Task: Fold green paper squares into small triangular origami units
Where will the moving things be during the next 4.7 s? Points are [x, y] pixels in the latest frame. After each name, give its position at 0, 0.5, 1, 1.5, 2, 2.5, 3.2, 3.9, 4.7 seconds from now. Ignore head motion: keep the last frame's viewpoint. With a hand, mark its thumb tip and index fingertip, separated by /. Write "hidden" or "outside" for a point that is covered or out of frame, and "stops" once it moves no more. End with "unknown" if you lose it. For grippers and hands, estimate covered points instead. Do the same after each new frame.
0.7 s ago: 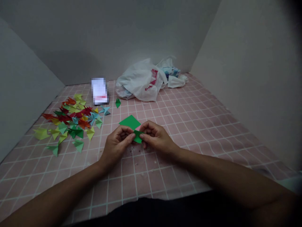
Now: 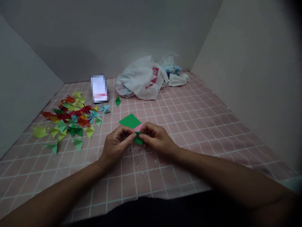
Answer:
folded green paper: [138, 138] [138, 138] [139, 140] [139, 141] [139, 142] [139, 144] [138, 142] [139, 141] [134, 128]
left hand: [135, 135]/[133, 135] [135, 136]/[133, 137] [135, 137]/[135, 140] [134, 138]/[136, 141] [135, 140]/[136, 143] [136, 140]/[136, 142] [136, 138]/[134, 142] [138, 137]/[136, 141] [130, 125]/[129, 129]
right hand: [138, 137]/[141, 136] [138, 137]/[141, 137] [139, 133]/[140, 137] [139, 136]/[139, 139] [139, 138]/[141, 141] [139, 138]/[141, 141] [139, 133]/[141, 138] [140, 131]/[143, 138] [135, 132]/[137, 137]

